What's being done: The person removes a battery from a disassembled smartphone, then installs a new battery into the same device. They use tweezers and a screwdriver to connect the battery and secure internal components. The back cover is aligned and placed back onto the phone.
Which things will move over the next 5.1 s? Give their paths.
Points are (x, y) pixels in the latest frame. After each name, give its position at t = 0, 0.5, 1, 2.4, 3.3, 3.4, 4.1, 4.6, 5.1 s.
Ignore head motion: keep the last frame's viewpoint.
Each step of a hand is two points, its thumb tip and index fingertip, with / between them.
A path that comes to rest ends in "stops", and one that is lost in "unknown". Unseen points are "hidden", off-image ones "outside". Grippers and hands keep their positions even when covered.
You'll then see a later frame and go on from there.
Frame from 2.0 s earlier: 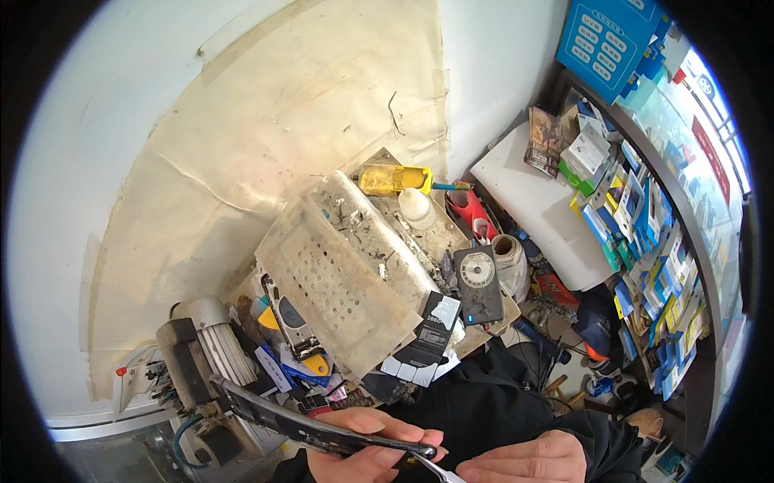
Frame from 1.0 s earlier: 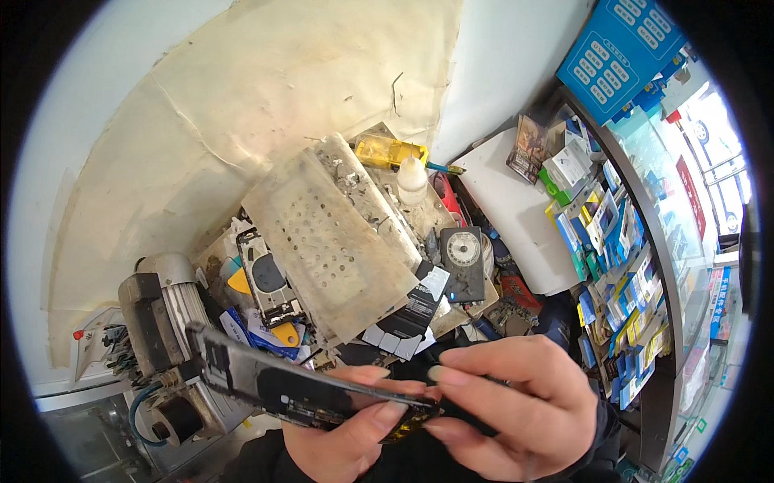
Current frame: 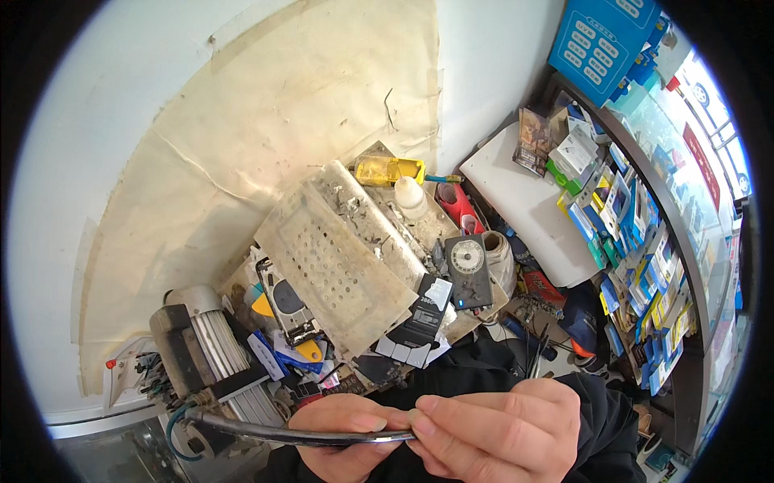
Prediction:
opened smartphone chassis: (302, 436) (311, 400) (327, 402) (324, 405) (309, 418) (306, 424) (331, 456) outside hidden
black L-shaped phone battery: (418, 322) (418, 322) (418, 322) (418, 322) (418, 322) (418, 322) (467, 388) outside outside
metal tweezers: (535, 362) (490, 472) (524, 427) (501, 434) (551, 321) (553, 328) (563, 356) outside outside
left hand: (378, 442)/(335, 407) (385, 418)/(355, 371) (386, 443)/(354, 361) (375, 448)/(360, 368) (358, 453)/(340, 382) (353, 454)/(336, 387) outside/(355, 423) outside unknown
right hand: (431, 433)/(433, 420) (428, 402)/(425, 392) (435, 403)/(429, 388) (418, 415)/(415, 399) (488, 327)/(486, 283) (462, 316)/(469, 263) (508, 368)/(503, 372) outside outside

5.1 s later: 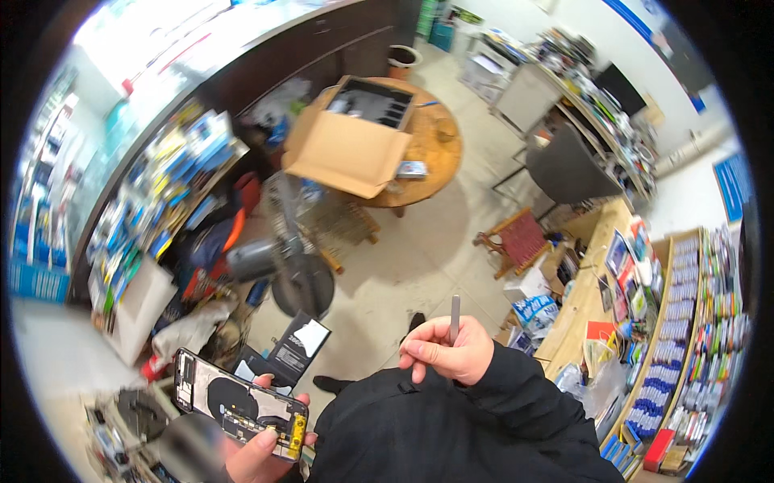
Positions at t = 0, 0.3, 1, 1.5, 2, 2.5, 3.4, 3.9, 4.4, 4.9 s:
opened smartphone chassis: (239, 407) (499, 191) (535, 59) (536, 35) (507, 14) (518, 17) (565, 58) (581, 87) (578, 106) (580, 114)
black L-shaped phone battery: (288, 356) (513, 191) (554, 74) (547, 49) (522, 30) (530, 31) (575, 69) (588, 99) (584, 120) (589, 135)
metal tweezers: (455, 321) (599, 245) (600, 175) (577, 131) (461, 55) (531, 73) (591, 98) (600, 106) (597, 121) (602, 134)
left hand: (262, 429)/(242, 370) (526, 216)/(462, 180) (548, 59)/(535, 64) (543, 39)/(538, 44) (512, 18)/(514, 24) (522, 20)/(524, 27) (569, 57)/(567, 64) (585, 89)/(582, 95) (582, 112)/(581, 116) (584, 120)/(581, 123)
right hand: (412, 342)/(403, 347) (579, 234)/(577, 254) (588, 166)/(581, 171) (566, 124)/(562, 126) (460, 50)/(455, 56) (524, 68)/(520, 72) (586, 92)/(581, 93) (596, 101)/(591, 102) (591, 118)/(588, 120) (597, 132)/(593, 133)

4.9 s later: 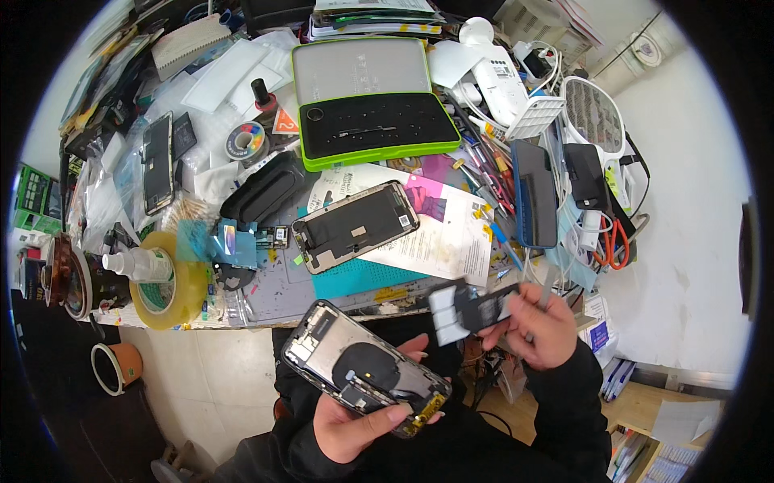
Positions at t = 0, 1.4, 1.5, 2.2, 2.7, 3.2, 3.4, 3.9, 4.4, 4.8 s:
opened smartphone chassis: (365, 368) (381, 276) (385, 277) (384, 273) (388, 268) stops
black L-shaped phone battery: (473, 312) (538, 306) (540, 307) (523, 312) (516, 322) (498, 335) (493, 338) (484, 339) (447, 357) (414, 359)
metal tweezers: (544, 293) (578, 277) (581, 278) (582, 282) (583, 289) (575, 296) (573, 298) (566, 299) (541, 321) (517, 320)
left hand: (407, 412)/(405, 350) (427, 306)/(420, 282) (428, 306)/(422, 284) (417, 305)/(434, 308) (425, 324)/(436, 303) (421, 318)/(444, 306) (413, 308)/(446, 307) (398, 303)/(445, 310) (391, 335)/(454, 393) (384, 356)/(414, 357)
right hand: (514, 297)/(493, 307) (571, 282)/(546, 289) (573, 283)/(546, 291) (568, 291)/(538, 297) (565, 299)/(535, 305) (552, 312)/(519, 320) (548, 313)/(515, 322) (535, 317)/(507, 327) (494, 344)/(471, 342) (472, 346)/(454, 297)

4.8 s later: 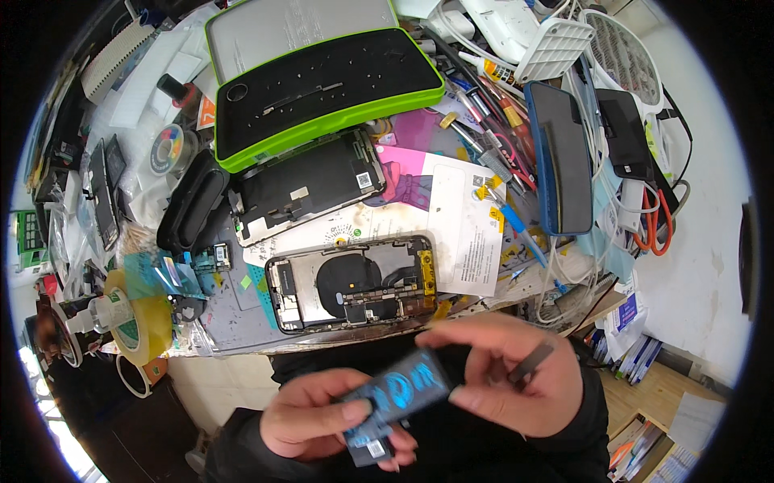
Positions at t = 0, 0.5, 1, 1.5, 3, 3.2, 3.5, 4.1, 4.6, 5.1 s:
opened smartphone chassis: (351, 284) (351, 284) (351, 284) (351, 284) (406, 317) (412, 325) (416, 360) (421, 367) (439, 360) (429, 359)
black L-shaped phone battery: (389, 402) (227, 296) (247, 309) (261, 326) (311, 343) (310, 351) (331, 367) (328, 375) (333, 382) (370, 376)
metal tweezers: (528, 365) (465, 208) (471, 195) (484, 212) stops
left hand: (350, 403)/(393, 395) (199, 311)/(220, 293) (218, 320)/(239, 303) (234, 342)/(255, 322) (284, 348)/(309, 319) (275, 360)/(306, 333) (281, 376)/(323, 349) (285, 389)/(319, 358) (320, 410)/(310, 371) (359, 417)/(334, 375)
right hand: (463, 394)/(444, 325) (490, 238)/(483, 205) (493, 226)/(487, 192) (458, 346)/(450, 307) (412, 350)/(391, 350) (419, 357)/(400, 355) (428, 392)/(409, 348) (432, 372)/(423, 333) (441, 377)/(445, 329) (438, 380)/(432, 328)

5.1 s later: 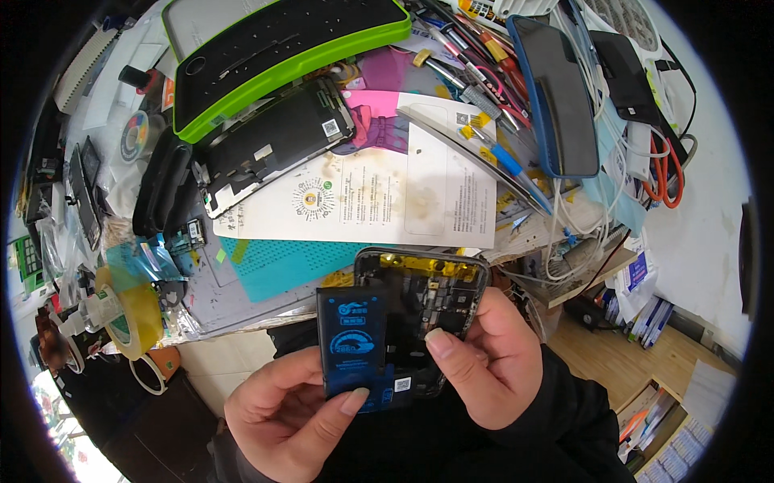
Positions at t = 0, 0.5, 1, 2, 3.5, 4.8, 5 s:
black L-shaped phone battery: (357, 348) (379, 348) (381, 347) (379, 346) (386, 352) (396, 355) (390, 347)
left hand: (348, 395)/(317, 349) (347, 385)/(330, 353) (342, 384)/(331, 348) (342, 382)/(330, 349) (349, 393)/(340, 356) (374, 411)/(354, 352) (373, 409)/(349, 347)
right hand: (433, 348)/(422, 288) (441, 353)/(428, 282) (436, 359)/(430, 281) (429, 364)/(427, 283) (427, 368)/(434, 288) (434, 368)/(441, 284) (435, 367)/(437, 279)

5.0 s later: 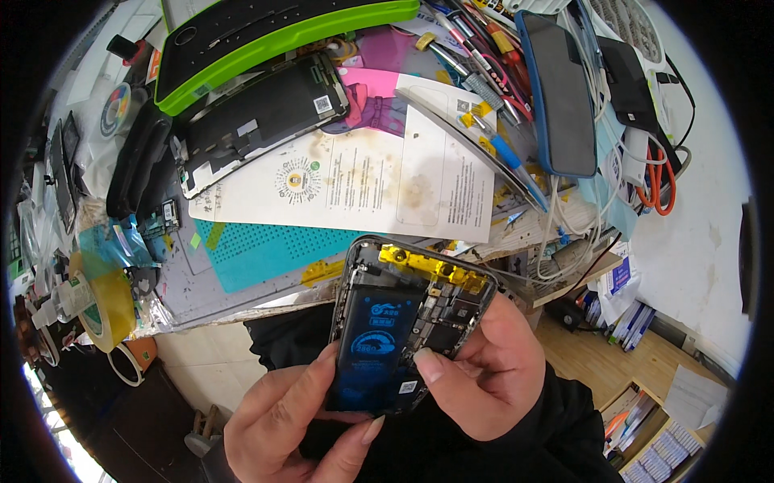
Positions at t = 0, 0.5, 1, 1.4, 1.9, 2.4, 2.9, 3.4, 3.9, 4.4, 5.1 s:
opened smartphone chassis: (405, 324) (406, 332) (397, 329) (373, 333) (353, 316) (331, 292) (326, 289) (321, 282) (320, 278) (321, 275) (314, 258)
black L-shaped phone battery: (375, 348) (379, 351) (371, 344) (356, 343) (344, 309) (327, 283) (330, 285) (327, 281) (326, 276) (328, 273) (322, 253)
left hand: (355, 413)/(330, 348) (363, 418)/(337, 352) (364, 411)/(328, 341) (370, 405)/(309, 332) (344, 382)/(294, 288) (312, 354)/(284, 250) (281, 339)/(288, 233) (285, 329)/(293, 223) (285, 318)/(293, 222) (286, 314)/(297, 226) (301, 330)/(289, 226)
right hand: (424, 370)/(428, 275) (421, 368)/(435, 277) (415, 360)/(426, 278) (407, 362)/(385, 305) (384, 363)/(351, 331) (357, 344)/(332, 332) (350, 336)/(318, 343) (344, 328)/(314, 334) (343, 322)/(314, 334) (342, 319)/(316, 342) (478, 279)/(462, 240)

